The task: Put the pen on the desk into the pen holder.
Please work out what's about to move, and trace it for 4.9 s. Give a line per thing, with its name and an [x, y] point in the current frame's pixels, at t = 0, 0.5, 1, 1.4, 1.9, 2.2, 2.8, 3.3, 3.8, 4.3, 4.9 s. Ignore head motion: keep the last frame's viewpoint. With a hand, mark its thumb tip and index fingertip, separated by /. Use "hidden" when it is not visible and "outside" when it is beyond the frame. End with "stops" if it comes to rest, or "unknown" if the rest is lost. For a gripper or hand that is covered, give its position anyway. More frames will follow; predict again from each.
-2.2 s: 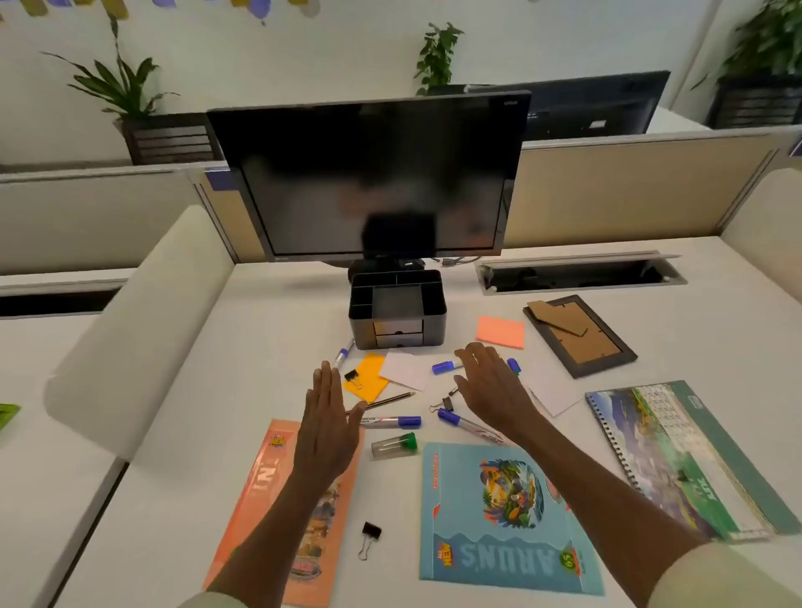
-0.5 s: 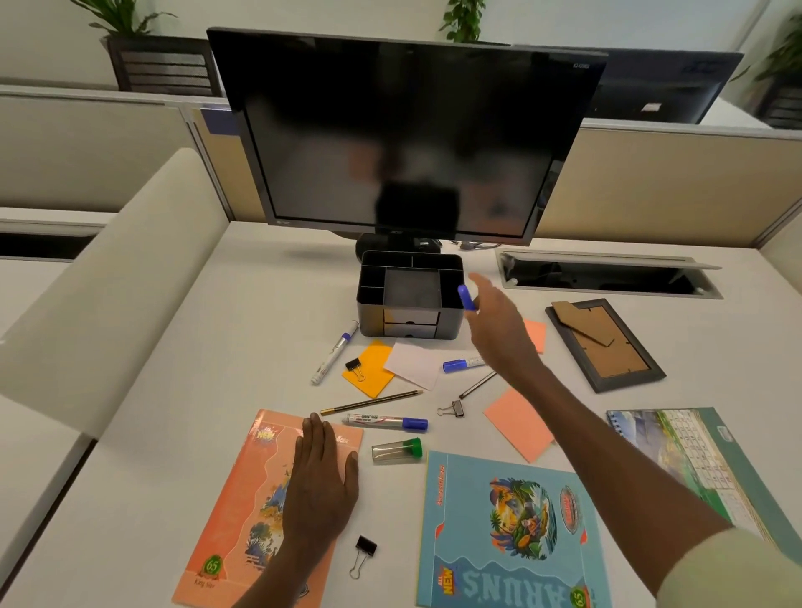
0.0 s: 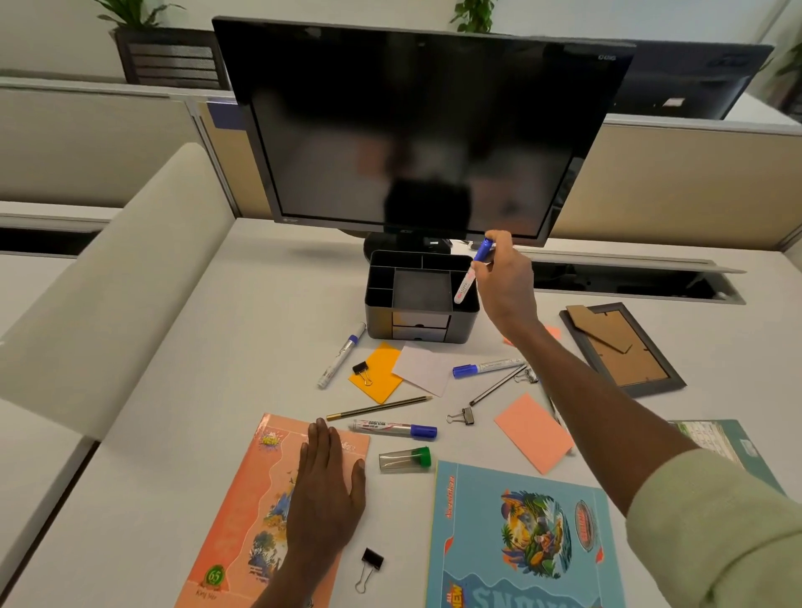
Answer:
blue-capped white marker: [486, 367] [486, 367] [486, 367] [486, 367] [473, 370] [462, 368] [470, 268] [467, 275] [468, 286] stops
right hand: [475, 261]/[488, 237] [464, 282]/[477, 263] [474, 282]/[490, 252] [490, 323]/[488, 323] [467, 376]/[458, 358] [470, 369]/[453, 362] [475, 275]/[472, 256] [477, 250]/[473, 236] [478, 272]/[476, 261] [477, 278]/[487, 261] [525, 345]/[523, 336]

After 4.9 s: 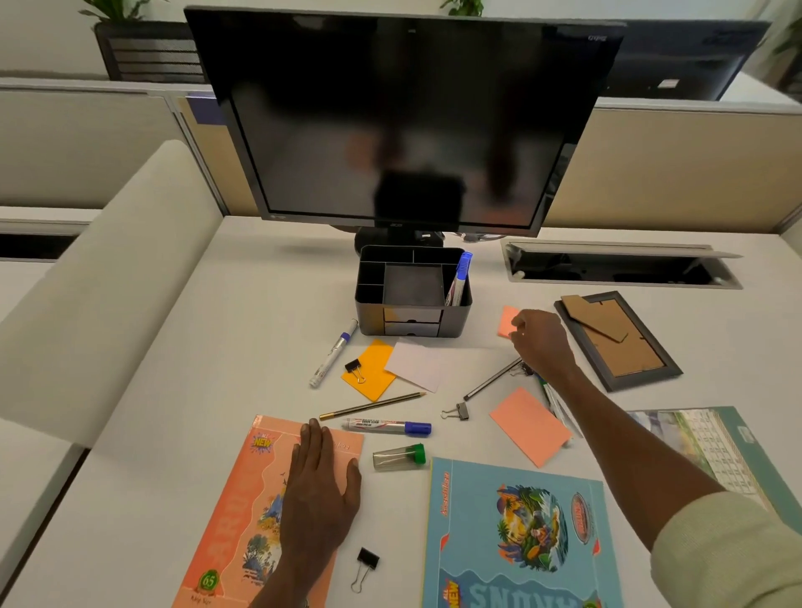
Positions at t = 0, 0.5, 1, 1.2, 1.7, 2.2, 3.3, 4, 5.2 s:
blue marker and green pen bunch: [553, 402] [553, 402] [560, 396] [551, 380] [517, 295] [461, 267] [449, 272] stops
blue-capped white marker: [387, 426] [387, 426] [387, 426] [387, 426] [387, 426] [387, 426] [387, 426] [385, 426] [440, 309]
right hand: [518, 338]/[516, 328] [538, 370]/[549, 365] [540, 367]/[552, 366] [539, 350]/[550, 354] [520, 270]/[525, 268] [470, 240]/[476, 233] [468, 272]/[466, 264] [406, 420]/[405, 405] [464, 327]/[462, 322]

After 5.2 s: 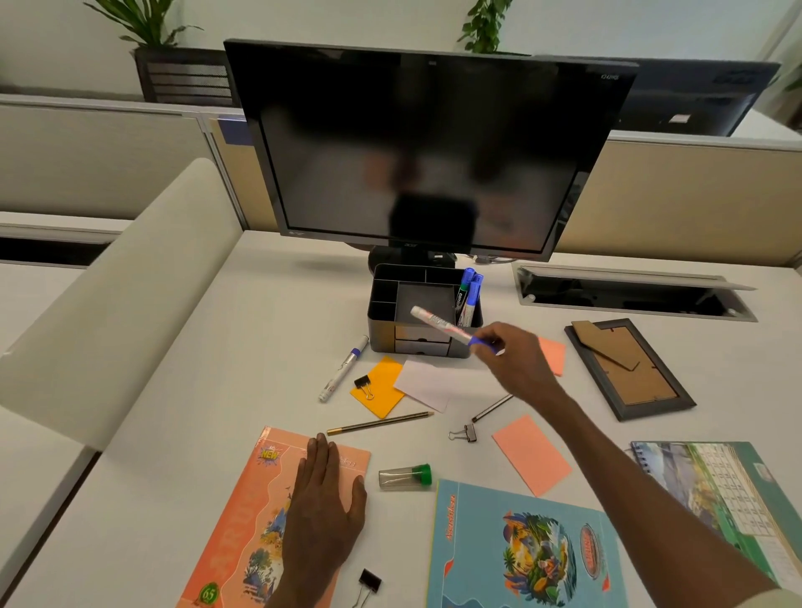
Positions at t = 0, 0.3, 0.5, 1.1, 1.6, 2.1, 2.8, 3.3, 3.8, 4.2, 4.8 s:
blue-capped white marker: [452, 330] [495, 295] [493, 298] [466, 292] [458, 286] [458, 286] [458, 286] [458, 286] hidden hidden hidden
white pen with blue band: [343, 370] [343, 370] [343, 370] [343, 370] [343, 370] [343, 370] [332, 376] [321, 333] [452, 271] [491, 277] [469, 298]
right hand: [475, 348]/[473, 343] [512, 302]/[513, 299] [507, 295]/[508, 289] [475, 281]/[471, 267] [456, 274]/[451, 265] [375, 344]/[359, 341] [357, 356]/[348, 359] [351, 327]/[341, 318] [482, 269]/[472, 260] [498, 272]/[498, 261] [472, 289]/[472, 270]

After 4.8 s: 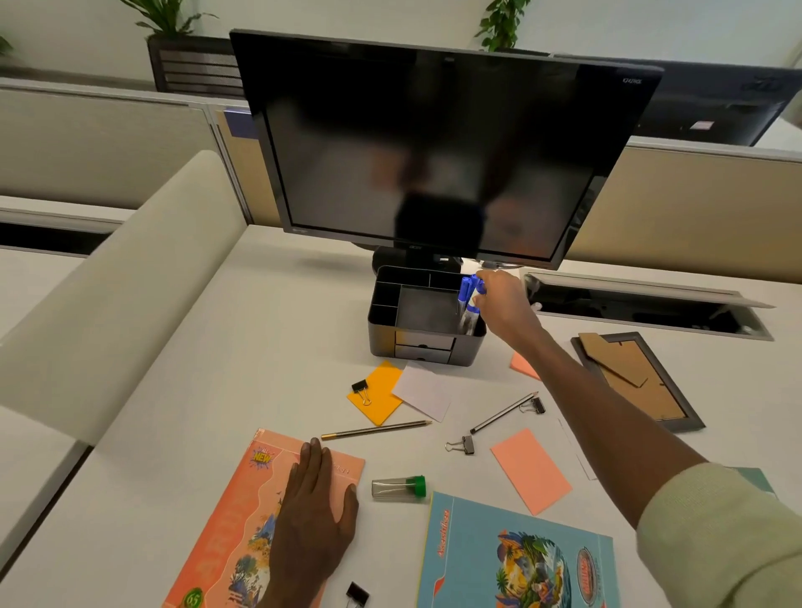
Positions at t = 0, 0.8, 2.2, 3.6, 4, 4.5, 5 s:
silver and black pencil: [504, 412] [504, 412] [492, 351] [393, 288] stops
right hand: [477, 297]/[478, 276] [475, 312]/[469, 311] [496, 340]/[497, 360] [405, 276]/[403, 277] [395, 312]/[394, 308] [384, 421]/[389, 410] [405, 423]/[407, 419]

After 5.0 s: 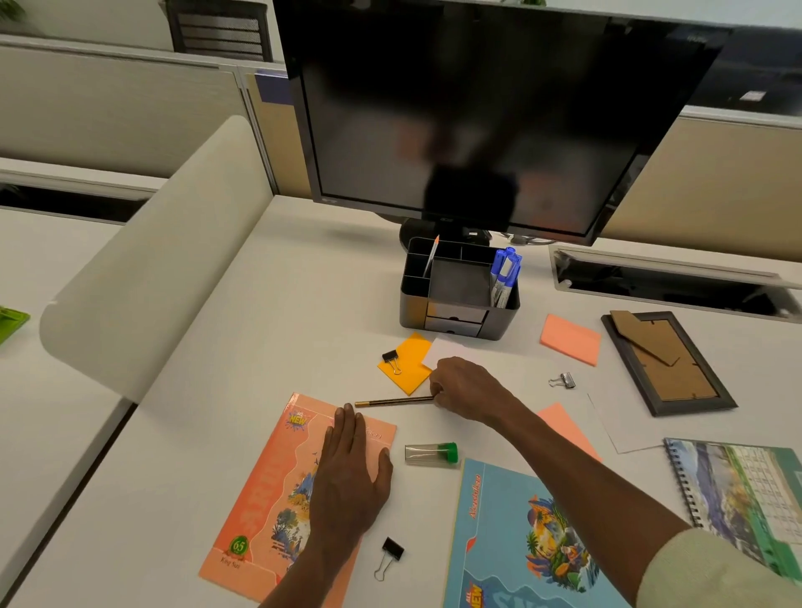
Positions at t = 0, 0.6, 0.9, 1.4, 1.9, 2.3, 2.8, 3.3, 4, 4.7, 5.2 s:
black and gold pencil: [409, 400] [422, 355] [444, 276] [438, 239] [433, 245] stops
clear tube with green cap: [431, 453] [431, 453] [431, 453] [431, 453] [431, 453] [431, 453] [431, 453] [431, 453] [434, 448] [436, 311] [426, 276]
right hand: [435, 393]/[436, 389] [428, 343]/[428, 338] [453, 262]/[453, 258] [441, 218]/[444, 221] [435, 231]/[440, 222] [444, 244]/[448, 220] [456, 288]/[449, 281] [442, 378]/[441, 380] [434, 459]/[436, 441] [435, 323]/[441, 310] [425, 278]/[428, 261]

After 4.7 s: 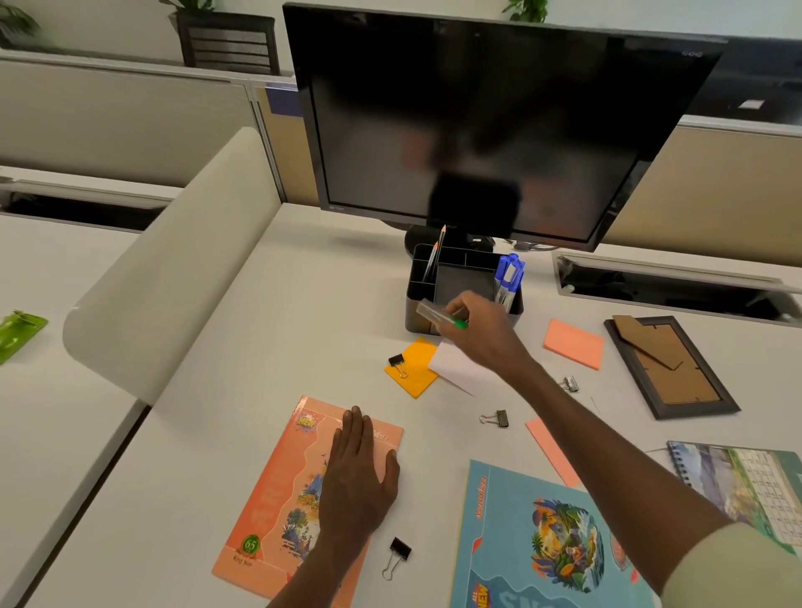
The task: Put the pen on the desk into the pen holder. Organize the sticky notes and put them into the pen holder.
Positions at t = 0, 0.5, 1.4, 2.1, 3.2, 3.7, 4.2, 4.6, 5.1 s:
clear tube with green cap: [442, 316] [431, 281] [425, 301] stops
salmon pink sticky note pad: [551, 451] [551, 451] [551, 451] [551, 451] [551, 451] [568, 435] [525, 381] [494, 381] [473, 386]
left hand: [390, 454]/[362, 415] [391, 453]/[363, 414] [391, 455]/[363, 417] [389, 454]/[364, 417] [392, 450]/[365, 411] [424, 447]/[401, 401] [497, 398]/[506, 409] [476, 395]/[483, 402] [455, 401]/[464, 407]
right hand: [441, 327]/[447, 315] [431, 283]/[434, 267] [438, 307]/[436, 296] [492, 425]/[489, 414] [552, 437]/[587, 420] [564, 423]/[576, 412] [534, 369]/[528, 365] [558, 352]/[559, 347] [562, 350]/[586, 322]

